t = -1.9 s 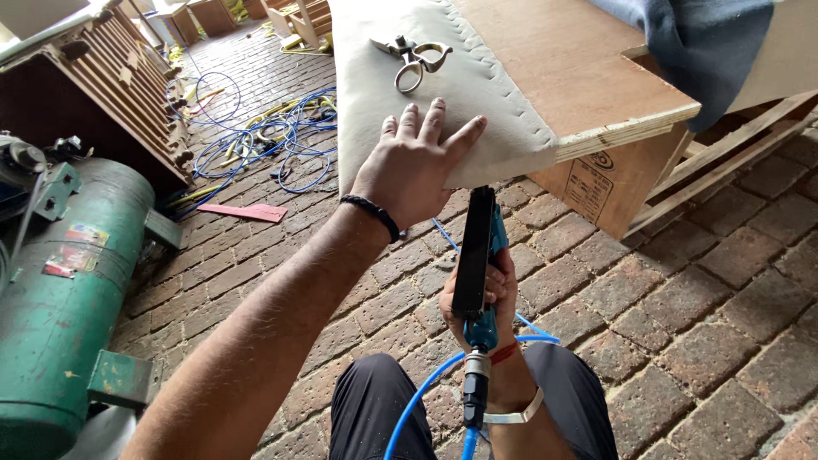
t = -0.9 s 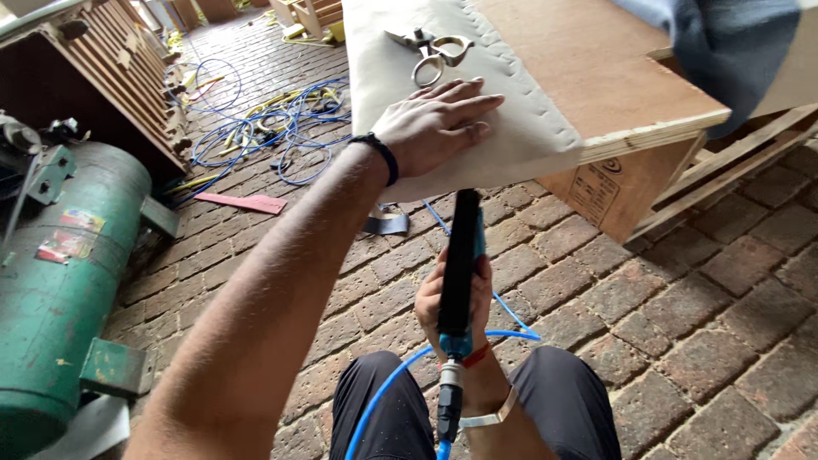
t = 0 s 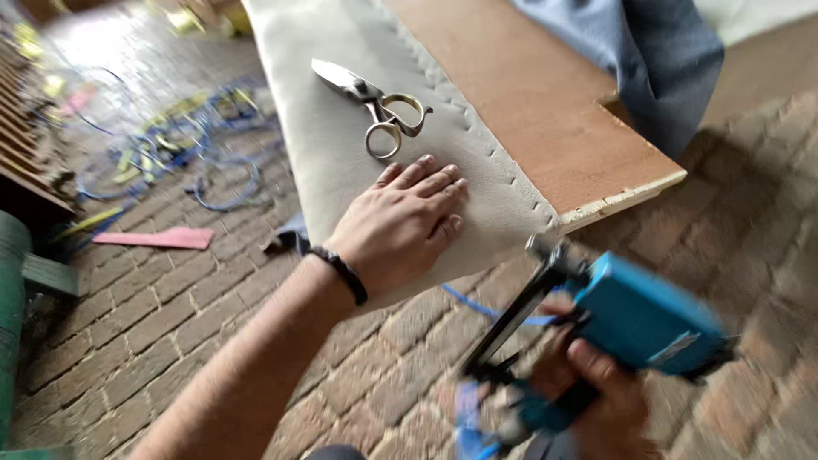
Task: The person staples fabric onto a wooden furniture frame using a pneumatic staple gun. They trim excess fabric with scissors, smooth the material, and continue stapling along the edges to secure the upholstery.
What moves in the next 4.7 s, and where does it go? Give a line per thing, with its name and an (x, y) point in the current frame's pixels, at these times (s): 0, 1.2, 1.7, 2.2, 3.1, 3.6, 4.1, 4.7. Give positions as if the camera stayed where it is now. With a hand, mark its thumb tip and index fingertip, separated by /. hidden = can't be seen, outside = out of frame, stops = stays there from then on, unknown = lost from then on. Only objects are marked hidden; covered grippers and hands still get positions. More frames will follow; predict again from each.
blue pneumatic staple gun: (601, 332) (536, 181) (544, 186) (525, 186) (407, 12) outside outside outside
blue air hose: (479, 307) (610, 407) outside (238, 273) (190, 108) outside outside outside
left hand: (453, 224)/(454, 186) (461, 274)/(476, 241) (422, 345)/(456, 304) (213, 273)/(237, 311) (190, 81)/(188, 105) outside outside (336, 5)/outside
right hand: (579, 348)/(556, 318) (511, 179)/(528, 189) (511, 162)/(515, 174) (554, 152)/(519, 159) outside/(408, 1) outside outside outside

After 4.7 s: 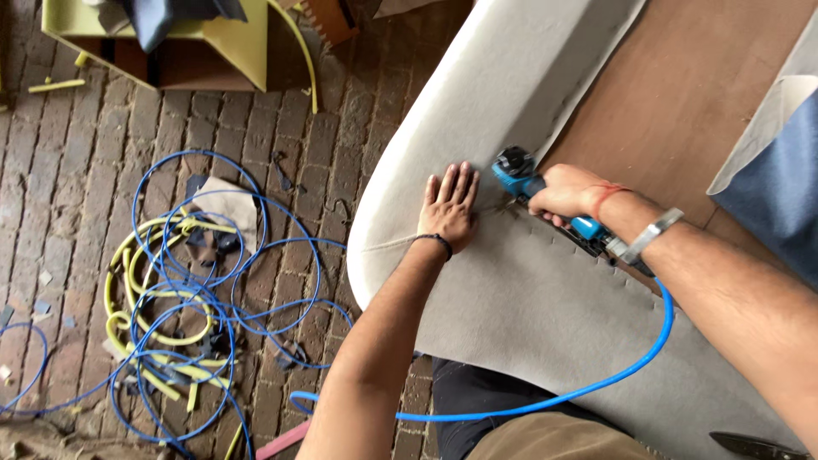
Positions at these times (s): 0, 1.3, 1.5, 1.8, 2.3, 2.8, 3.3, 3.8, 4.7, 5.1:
blue pneumatic staple gun: (543, 198) (586, 149) (604, 121) (631, 80) (640, 66) (655, 40) outside outside (663, 226) (661, 253)
blue air hose: (562, 397) (639, 310) (629, 272) (637, 215) (679, 181) (656, 160) (674, 106) (679, 82) (633, 365) (614, 341)
left hand: (473, 216)/(474, 173) (502, 165)/(493, 116) (515, 143)/(510, 95) (539, 114)/(537, 65) (551, 89)/(546, 45) (562, 83)/(562, 32) (585, 46)/outside (589, 34)/outside (512, 247)/(504, 206) (573, 318)/(567, 286)
right hand: (534, 209)/(545, 213) (572, 158)/(578, 164) (586, 128)/(592, 134) (610, 83)/(614, 92) (620, 69)/(625, 78) (631, 42)/(632, 52) outside outside (645, 200)/(634, 215) (661, 320)/(643, 312)

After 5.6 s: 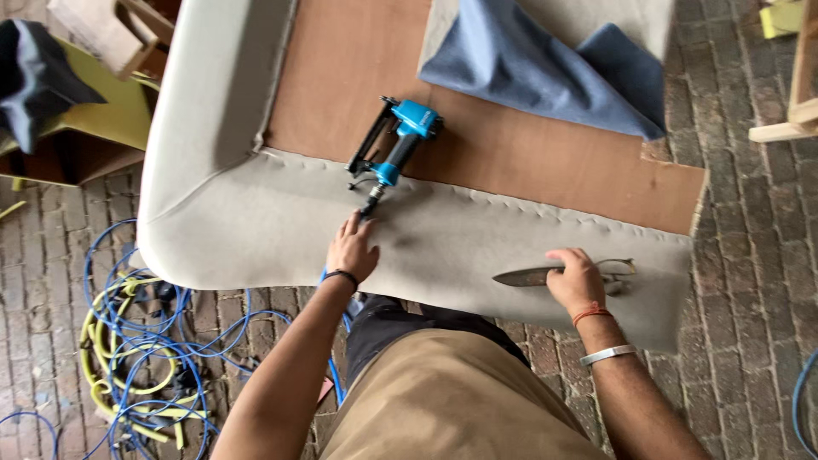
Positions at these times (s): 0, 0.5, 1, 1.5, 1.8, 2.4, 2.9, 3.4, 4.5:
blue pneumatic staple gun: (399, 141) (399, 141) (399, 141) (399, 141) (399, 141) (399, 141) (405, 140) (342, 152) (448, 212)
large metal scissors: (565, 275) (565, 275) (565, 275) (565, 275) (565, 275) (516, 268) (518, 272) (432, 201) (356, 122)
blue air hose: (348, 313) (348, 313) (348, 313) (348, 313) (348, 313) (348, 313) (348, 313) (284, 330) (309, 325)
left hand: (375, 251)/(376, 220) (367, 262)/(368, 236) (437, 254)/(441, 223) (437, 253)/(445, 223) (435, 252)/(444, 221) (417, 247)/(426, 231) (413, 186)/(407, 157) (337, 198)/(342, 186) (434, 246)/(428, 229)
right hand: (555, 270)/(551, 256) (530, 282)/(539, 258) (448, 270)/(456, 219) (452, 265)/(452, 226) (449, 252)/(454, 225) (500, 283)/(504, 253) (507, 285)/(517, 263) (433, 214)/(446, 193) (445, 222)/(438, 224)

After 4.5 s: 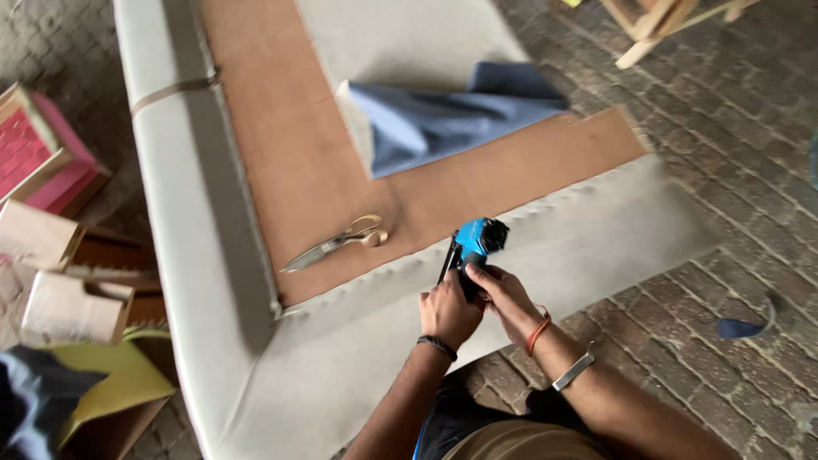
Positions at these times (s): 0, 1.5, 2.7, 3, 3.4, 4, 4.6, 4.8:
blue pneumatic staple gun: (470, 256) outside outside outside (421, 30) (432, 9) stops
blue air hose: (419, 442) (742, 225) (610, 53) (547, 57) (492, 25) (505, 52) stops
grey fabric sheet with blue backing: (428, 70) (428, 70) outside outside (420, 12) (445, 61) (460, 78) (452, 82)
left hand: (476, 292)/(461, 283) (789, 97)/(744, 93) (496, 53)/(469, 80) (488, 99)/(474, 104) (611, 163)/(615, 163) (660, 192)/(669, 200) (662, 213)/(667, 221) (676, 215)/(695, 228)
right hand: (472, 267)/(465, 273) (793, 56)/(781, 73) outside outside (438, 44)/(421, 48) (483, 83)/(462, 99) (517, 193)/(489, 221) (505, 166)/(482, 187)

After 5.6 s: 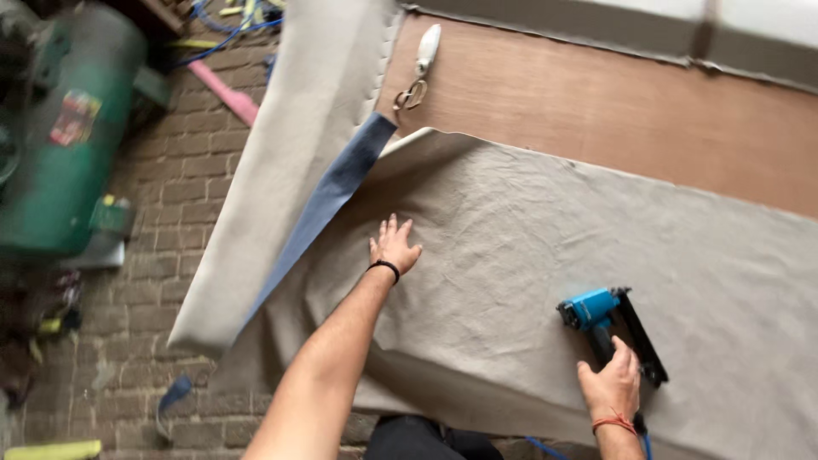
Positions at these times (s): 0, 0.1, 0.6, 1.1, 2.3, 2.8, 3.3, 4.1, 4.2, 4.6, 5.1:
blue pneumatic staple gun: (608, 332) (608, 331) (502, 214) (487, 176) (424, 138) (415, 127) (650, 321) outside outside outside outside
blue air hose: (547, 448) (547, 448) (547, 448) (588, 378) (519, 322) (509, 302) (648, 420) outside outside outside outside
grey fabric sheet with blue backing: (562, 287) (555, 287) (495, 246) (457, 217) (442, 224) (442, 224) (567, 272) (720, 302) (734, 305) (710, 321) (656, 333)
left hand: (422, 248)/(410, 218) (425, 252)/(411, 218) (406, 175)/(398, 148) (363, 137)/(366, 142) (407, 167)/(400, 136) (405, 166)/(395, 132) (493, 236)/(477, 198) outside outside outside outside
right hand: (583, 363)/(616, 336) (587, 359)/(618, 329) (508, 257)/(536, 229) (495, 211)/(508, 213) (428, 165)/(434, 166) (418, 149)/(426, 153) (627, 339)/(662, 312) outside outside outside outside

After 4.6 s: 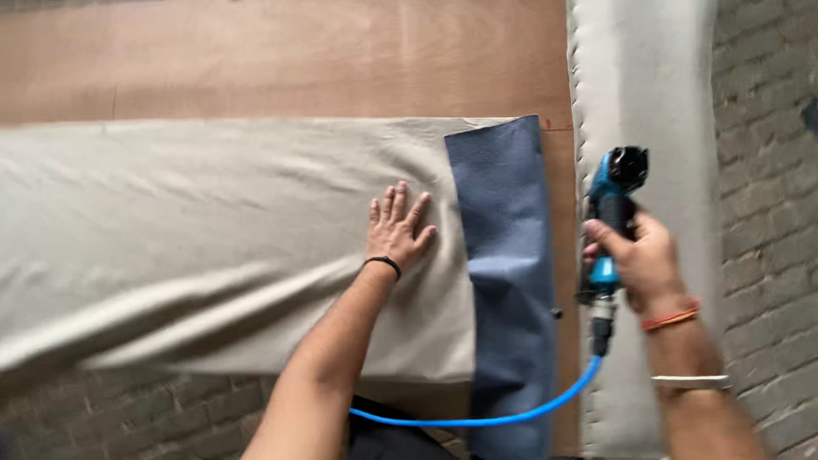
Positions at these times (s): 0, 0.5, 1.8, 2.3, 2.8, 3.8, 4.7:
blue pneumatic staple gun: (611, 224) (590, 272) (632, 82) (621, 88) stops
blue air hose: (486, 422) outside (729, 343) (738, 292) stops
grey fabric sheet with blue backing: (256, 249) (247, 274) (359, 255) (362, 267) (389, 261) (415, 273) (414, 279)
left hand: (437, 228)/(427, 187) outside (523, 390)/(505, 376) (525, 405)/(527, 397) (519, 336)/(500, 333) (597, 195)/(571, 180) (516, 142)/(477, 140)
right hand: (592, 225)/(596, 221) (573, 257)/(574, 264) (610, 107)/(597, 58) (518, 138)/(514, 148) (541, 143)/(532, 156) (574, 151)/(550, 145) (583, 127)/(554, 134)

